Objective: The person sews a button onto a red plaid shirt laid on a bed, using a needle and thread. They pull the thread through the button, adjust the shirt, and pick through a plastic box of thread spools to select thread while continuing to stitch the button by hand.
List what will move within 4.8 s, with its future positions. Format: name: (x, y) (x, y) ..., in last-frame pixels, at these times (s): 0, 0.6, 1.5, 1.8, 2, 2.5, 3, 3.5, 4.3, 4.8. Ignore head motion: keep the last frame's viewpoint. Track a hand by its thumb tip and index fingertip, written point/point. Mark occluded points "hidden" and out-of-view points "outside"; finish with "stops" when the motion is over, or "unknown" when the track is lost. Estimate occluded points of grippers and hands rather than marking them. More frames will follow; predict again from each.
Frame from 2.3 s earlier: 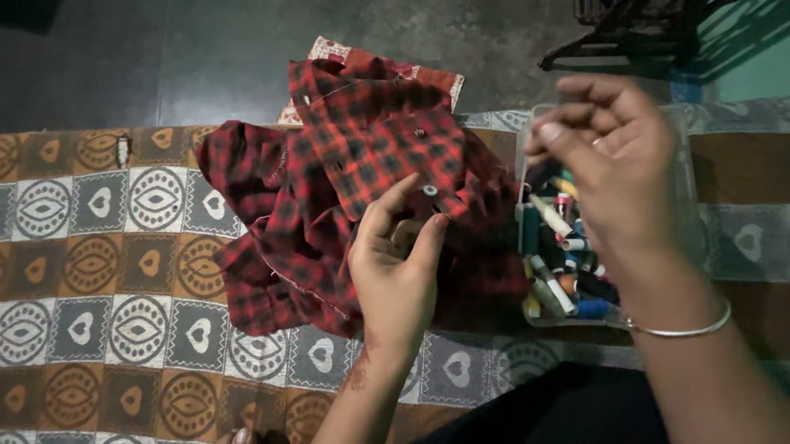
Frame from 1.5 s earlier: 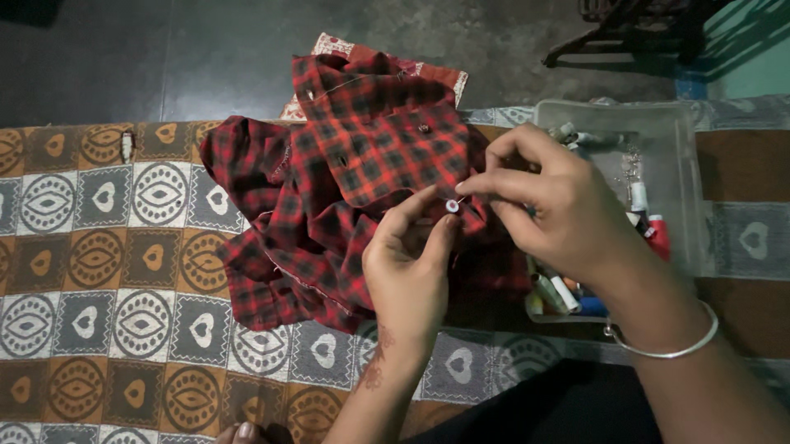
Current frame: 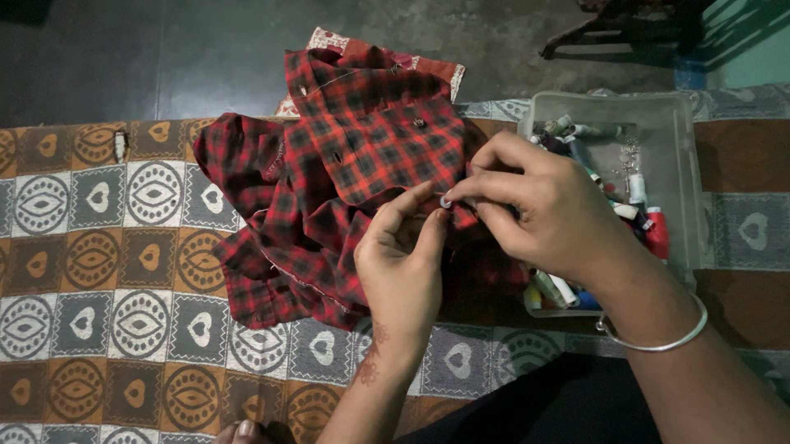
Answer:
red plaid shirt: (351, 195) (355, 202) (363, 246) (393, 240) (412, 240) (463, 208) (487, 183) (492, 159) (503, 133) (484, 137)
small white button: (446, 202) (453, 207) (472, 242) (491, 223) (525, 224) hidden hidden hidden hidden hidden
sewing needle with thread: (449, 201) (459, 206) (486, 237) (507, 218) (518, 208) (548, 189) (583, 168) (625, 142) (771, 45) (778, 62)
left hand: (440, 211)/(430, 184) (450, 220)/(445, 191) (438, 251)/(448, 221) (463, 240)/(468, 208) (492, 244)/(500, 218) (545, 193)/(539, 205) (575, 166)/(569, 179) (590, 147)/(584, 162) (611, 112)/(598, 121) (592, 80)/(582, 84)
right hand: (474, 201)/(453, 195) (484, 209)/(470, 199) (493, 239)/(507, 204) (505, 254)/(521, 199) (550, 227)/(549, 187) (590, 202)/(594, 188) (602, 177)/(607, 160) (636, 145)/(642, 133) (786, 45)/(786, 37) (789, 66)/outside

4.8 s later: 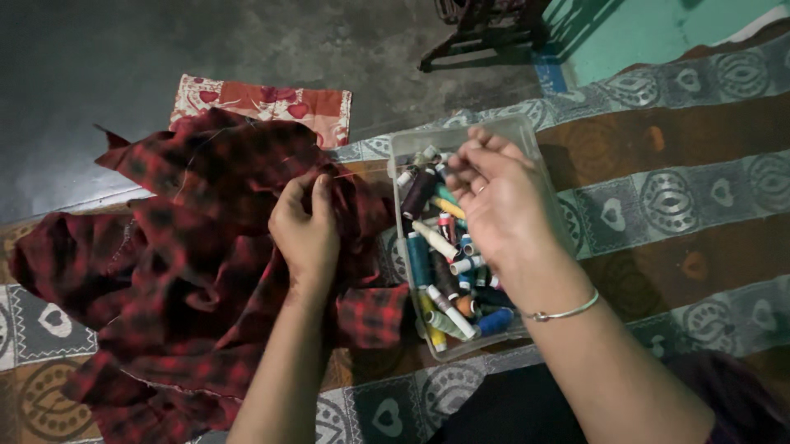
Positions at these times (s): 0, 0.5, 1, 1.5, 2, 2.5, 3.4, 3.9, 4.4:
red plaid shirt: (212, 269) (214, 273) (209, 279) (206, 281) (209, 281) (205, 285) (200, 290) stops
sewing needle with thread: (464, 147) (549, 114) (349, 215) (471, 127) (348, 227) (428, 161) (397, 187) (480, 137) (338, 251)
left hand: (321, 178)/(320, 179) (324, 190)/(325, 201) (338, 216)/(335, 237) (325, 222)/(324, 243) (336, 230)/(337, 243) (331, 230)/(331, 245) (328, 237)/(329, 250) stops
right hand: (473, 150)/(476, 137) (542, 129)/(564, 100) (358, 224)/(356, 205) (473, 124)/(471, 123) (356, 231)/(361, 222) (430, 164)/(432, 156) (404, 179)/(406, 175) (483, 133)/(484, 132) (348, 257)/(347, 241)

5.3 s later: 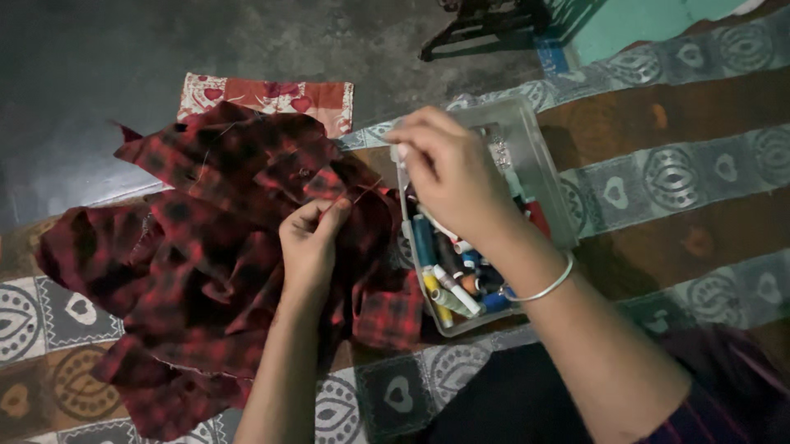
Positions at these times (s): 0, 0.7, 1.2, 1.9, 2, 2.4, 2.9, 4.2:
red plaid shirt: (230, 260) (252, 271) (254, 288) (261, 276) (261, 276) (261, 276) (259, 265) (263, 270)
sewing needle with thread: (395, 147) (472, 163) (555, 102) (626, 85) (633, 84) (524, 115) hidden (403, 218)
left hand: (342, 204)/(345, 214) (342, 225)/(347, 228) (401, 213)/(377, 174) (328, 322)/(324, 328) (305, 324)/(299, 342) (266, 307)/(234, 314) (370, 199)/(367, 190) (390, 232)/(398, 214)
right hand: (412, 150)/(394, 140) (477, 170)/(474, 158) (560, 121)/(554, 110) (613, 99)/(623, 91) (622, 98)/(631, 92) (526, 131)/(530, 116) (400, 239)/(388, 230) (404, 229)/(387, 216)

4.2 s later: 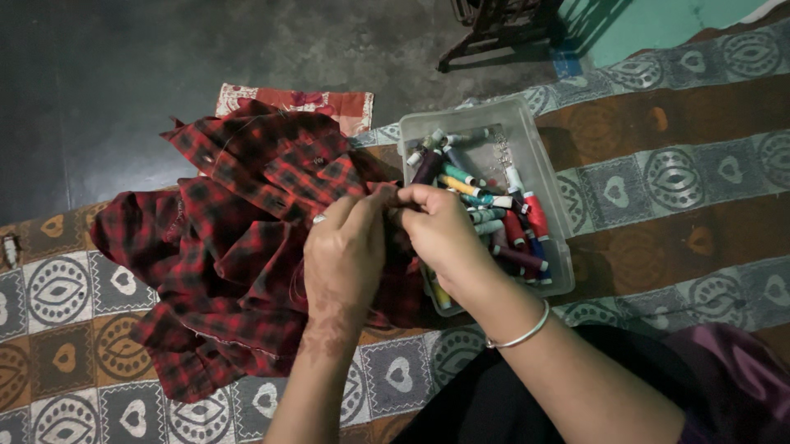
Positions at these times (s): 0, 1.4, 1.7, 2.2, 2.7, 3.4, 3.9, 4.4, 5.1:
sewing needle with thread: (395, 203) (411, 185) (391, 217) (471, 136) (409, 191) (400, 200) (402, 185) (442, 157) (410, 195)
left hand: (376, 209)/(384, 193) (370, 246)/(383, 230) (374, 245)/(386, 228) (371, 246)/(384, 228) (377, 245)/(390, 226) (378, 245)/(391, 229) (377, 249)/(388, 231) (374, 250)/(388, 233) (377, 232)/(374, 214)
right hand: (395, 213)/(381, 201) (414, 185)/(411, 177) (398, 219)/(392, 213) (472, 142)/(471, 129) (413, 195)/(414, 188) (407, 205)/(407, 200) (409, 191)/(406, 178) (446, 154)/(449, 150) (414, 194)/(416, 186)

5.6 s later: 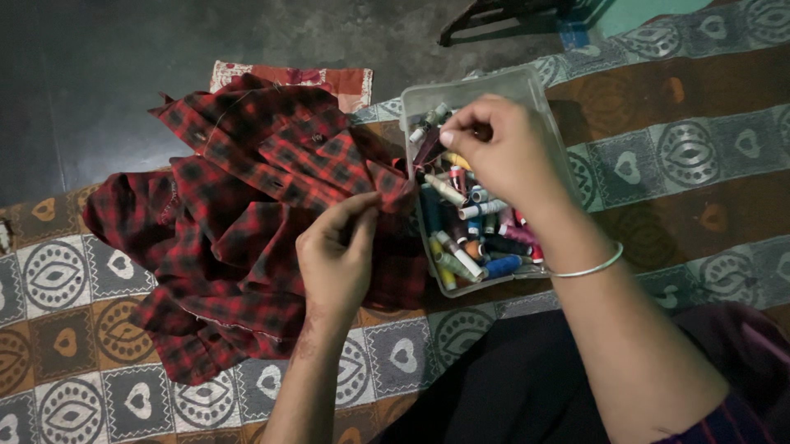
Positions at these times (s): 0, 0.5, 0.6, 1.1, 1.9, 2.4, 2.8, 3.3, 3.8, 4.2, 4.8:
sewing needle with thread: (441, 137) (514, 87) (525, 84) (535, 75) (547, 92) (640, 41) (635, 41) (632, 45) (630, 46) (626, 47) (611, 49)
red thread spool: (545, 195) (545, 195) (545, 195) (545, 195) (545, 195) (545, 195) (542, 190) (539, 183) (530, 171) (500, 132) (511, 120)
red thread spool: (522, 207) (522, 207) (522, 207) (522, 207) (522, 207) (522, 207) (528, 180) (479, 116) (491, 113) (499, 110) (513, 109)
left hand: (371, 210)/(371, 195) (370, 217)/(372, 201) (369, 217)/(371, 201) (382, 232)/(378, 212) (546, 155)/(546, 136) (517, 173)/(508, 156) (555, 202)/(520, 152) (525, 166)/(518, 155) (491, 155)/(490, 143) (507, 140)/(491, 122) (523, 193)/(519, 165)
right hand: (445, 139)/(451, 132) (515, 89)/(515, 87) (527, 83)/(526, 82) (539, 75)/(537, 76) (562, 97)/(548, 69) (649, 47)/(651, 34) (646, 52)/(643, 41) (641, 52)/(638, 43) (639, 54)/(634, 44) (633, 55)/(630, 46) (622, 57)/(616, 46)

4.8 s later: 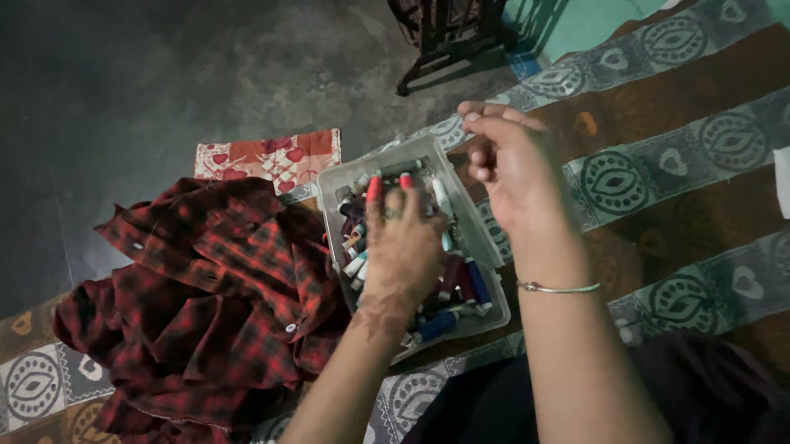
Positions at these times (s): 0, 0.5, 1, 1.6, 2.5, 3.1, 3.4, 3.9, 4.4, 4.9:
blue thread spool: (437, 326) (437, 326) (437, 326) (437, 326) (439, 310) (433, 311) (429, 312) (436, 319) (433, 316) (430, 312)
dark blue thread spool: (478, 282) (478, 282) (478, 282) (478, 282) (467, 250) (423, 216) (427, 208) stops
magenta thread spool: (449, 276) (452, 274) (452, 274) (452, 274) (415, 236) (390, 209) (377, 192) stops
left hand: (436, 249)/(430, 221) (446, 225)/(437, 193) (437, 191)/(432, 192) (436, 200)/(436, 187) (467, 262)/(443, 222) (451, 261)/(444, 238) (440, 249)/(434, 234) (453, 243)/(435, 239) (448, 252)/(440, 244) (430, 265)/(413, 242)

